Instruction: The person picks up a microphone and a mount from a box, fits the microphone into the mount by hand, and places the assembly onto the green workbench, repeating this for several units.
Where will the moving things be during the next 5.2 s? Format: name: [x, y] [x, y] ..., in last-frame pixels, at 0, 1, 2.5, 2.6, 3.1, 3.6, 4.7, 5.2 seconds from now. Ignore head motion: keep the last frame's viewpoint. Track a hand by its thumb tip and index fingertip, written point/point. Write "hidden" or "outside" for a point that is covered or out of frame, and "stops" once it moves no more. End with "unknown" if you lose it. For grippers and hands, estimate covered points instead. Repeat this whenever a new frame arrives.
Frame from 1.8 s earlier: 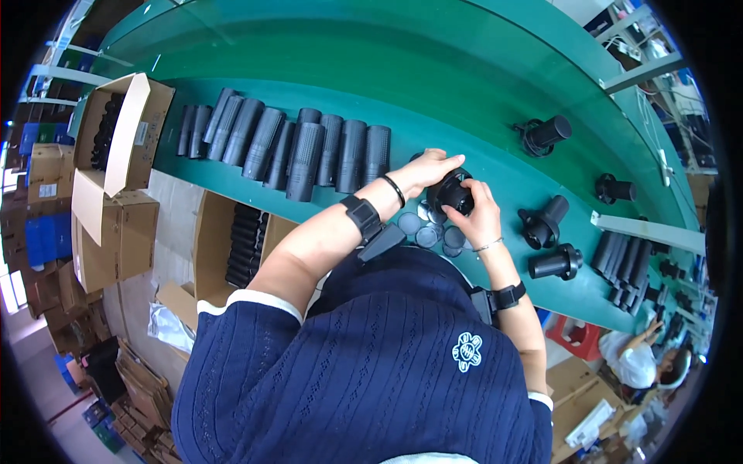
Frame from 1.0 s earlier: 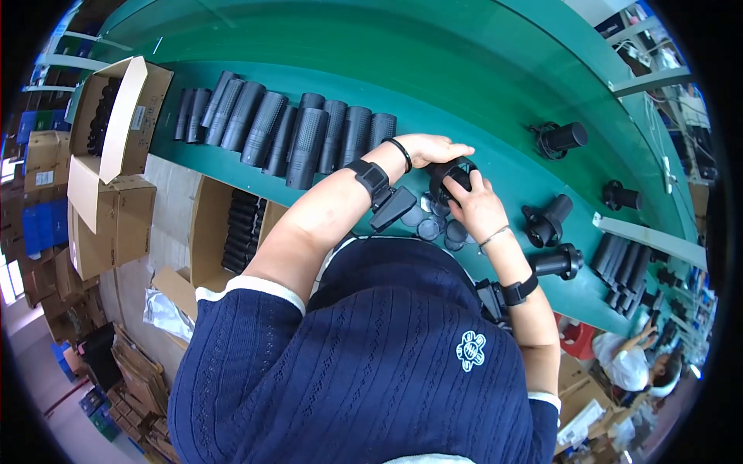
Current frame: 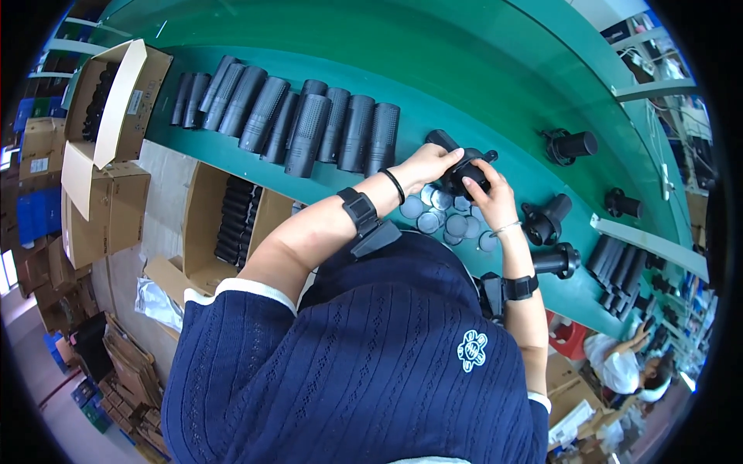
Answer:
black microphone with ring mount: [460, 165] [463, 159] [489, 156] [493, 158] [501, 156] [477, 76] [539, 102] [539, 102]
black microphone with ring mount: [546, 219] [546, 219] [546, 219] [546, 219] [546, 219] [546, 219] [468, 155] [478, 163]
left hand: [462, 149]/[459, 169] [457, 146]/[458, 162] [487, 159]/[481, 128] [491, 165]/[485, 130] [507, 161]/[502, 126] [482, 89]/[465, 59] [472, 153]/[460, 129] [483, 173]/[472, 131]
right hand: [466, 182]/[476, 163] [489, 165]/[483, 165] [508, 179]/[482, 170] [506, 175]/[479, 168] [505, 177]/[476, 180] [529, 226]/[546, 239] [473, 202]/[487, 179] [478, 210]/[490, 180]

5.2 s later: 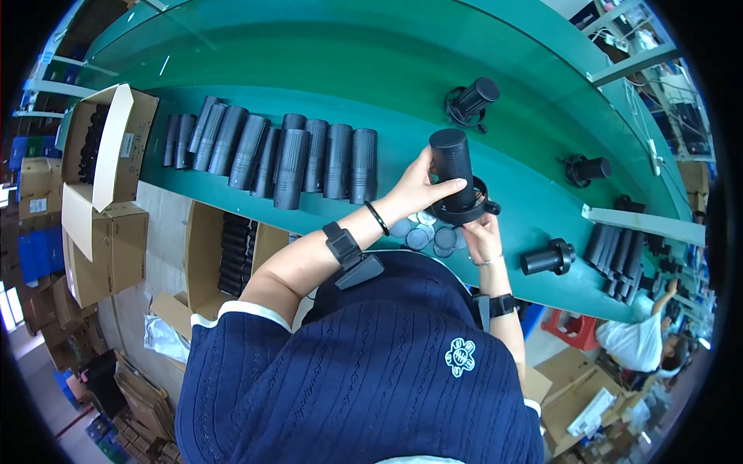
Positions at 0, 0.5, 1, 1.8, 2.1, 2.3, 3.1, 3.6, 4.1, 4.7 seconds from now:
black microphone with ring mount: [457, 177] [460, 182] [476, 195] [409, 56] [414, 53] [417, 67] stops
black microphone with ring mount: [548, 258] [548, 258] [548, 258] [548, 257] [548, 257] [552, 257] [434, 168] [430, 161] [441, 167] [432, 172]
left hand: [463, 187]/[449, 147] [470, 196]/[460, 157] [482, 211]/[480, 173] [422, 78]/[395, 58] [412, 68]/[383, 48] [400, 95]/[380, 79] [440, 155]/[447, 150] [416, 136]/[438, 151] [453, 174]/[446, 144] [422, 146]/[439, 162]
right hand: [464, 222]/[474, 191] [477, 220]/[463, 195] [480, 206]/[456, 206] [531, 263]/[541, 273] [523, 260]/[534, 275] [536, 265]/[540, 272] [480, 198]/[482, 185] [441, 208]/[461, 178] [449, 215]/[465, 181] [445, 205]/[461, 185]

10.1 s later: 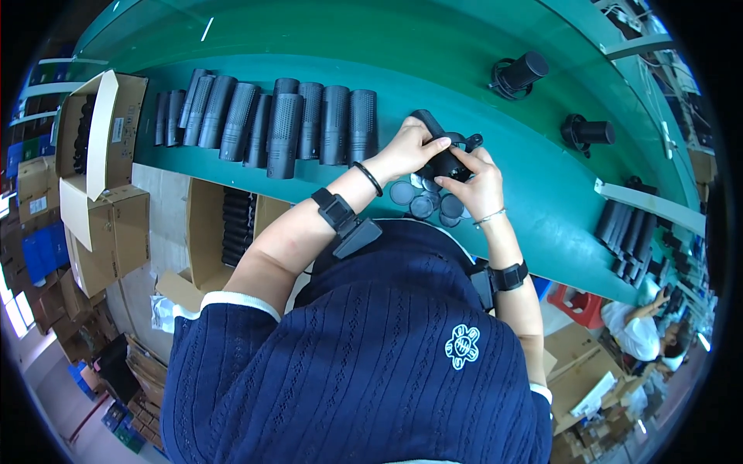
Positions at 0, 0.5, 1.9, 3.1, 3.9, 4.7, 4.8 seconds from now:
left hand: [447, 142]/[430, 148] [444, 133]/[440, 151] [449, 130]/[437, 155] [427, 130]/[442, 137] [437, 129]/[436, 141] [442, 136]/[438, 133] [444, 128]/[441, 123]
right hand: [443, 182]/[456, 150] [443, 179]/[455, 147] [446, 177]/[456, 144] [455, 179]/[466, 149] [450, 169]/[467, 145] [454, 174]/[466, 147] [456, 172]/[467, 144]

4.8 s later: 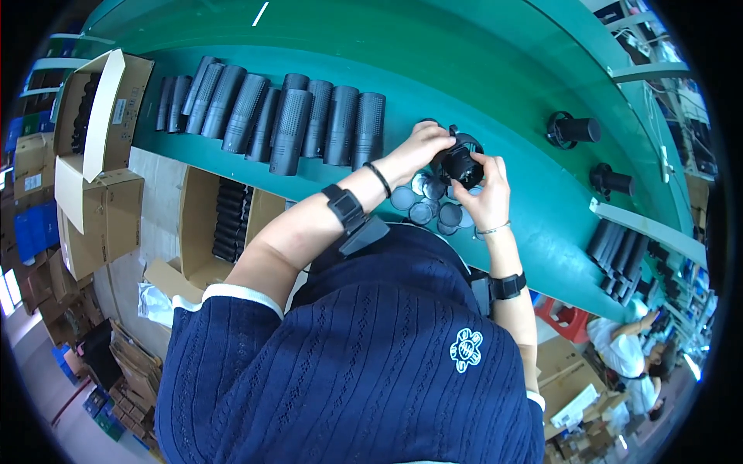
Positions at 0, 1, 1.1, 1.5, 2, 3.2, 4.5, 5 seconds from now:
black microphone with ring mount: [456, 158] [454, 158] [456, 158] [457, 157] [465, 154] [459, 145] [454, 137] [478, 145]
left hand: [452, 138]/[449, 133] [479, 110]/[465, 145] [487, 110]/[465, 145] [489, 114]/[463, 135] [462, 118]/[454, 134] [440, 135]/[452, 144] [460, 136]/[456, 128] [479, 159]/[473, 136]
right hand: [460, 182]/[474, 156] [465, 188]/[449, 164] [467, 188]/[450, 163] [470, 189]/[453, 164] [475, 176]/[478, 152] [462, 182]/[488, 161] [474, 175]/[485, 155] [488, 188]/[487, 158]

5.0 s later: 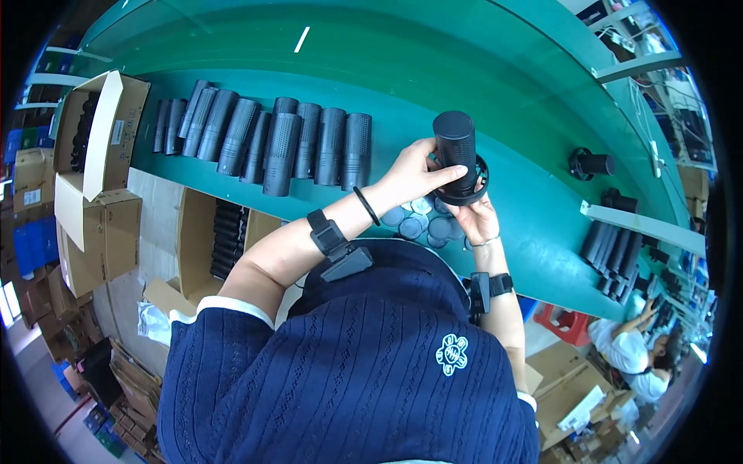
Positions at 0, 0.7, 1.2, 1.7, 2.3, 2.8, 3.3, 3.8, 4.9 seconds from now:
black microphone with ring mount: [460, 159] [471, 176] [471, 178] [501, 97] [535, 137] stops
black microphone with ring mount: hidden hidden hidden hidden [448, 425] [436, 416] [440, 415] [442, 422] [448, 186]
left hand: [460, 172]/[454, 151] [485, 182]/[478, 139] [491, 184]/[485, 145] [507, 113]/[493, 80] [495, 111]/[488, 77] [474, 317]/[474, 316] [462, 354]/[462, 351] [458, 363]/[459, 358] [443, 169]/[443, 155]
right hand: [472, 200]/[470, 171] [473, 184]/[444, 187] [460, 193]/[435, 204] [479, 258]/[464, 260] [425, 393]/[424, 389] [410, 406]/[420, 417] [422, 399]/[426, 413] [430, 416]/[435, 424] [551, 244]/[560, 239]

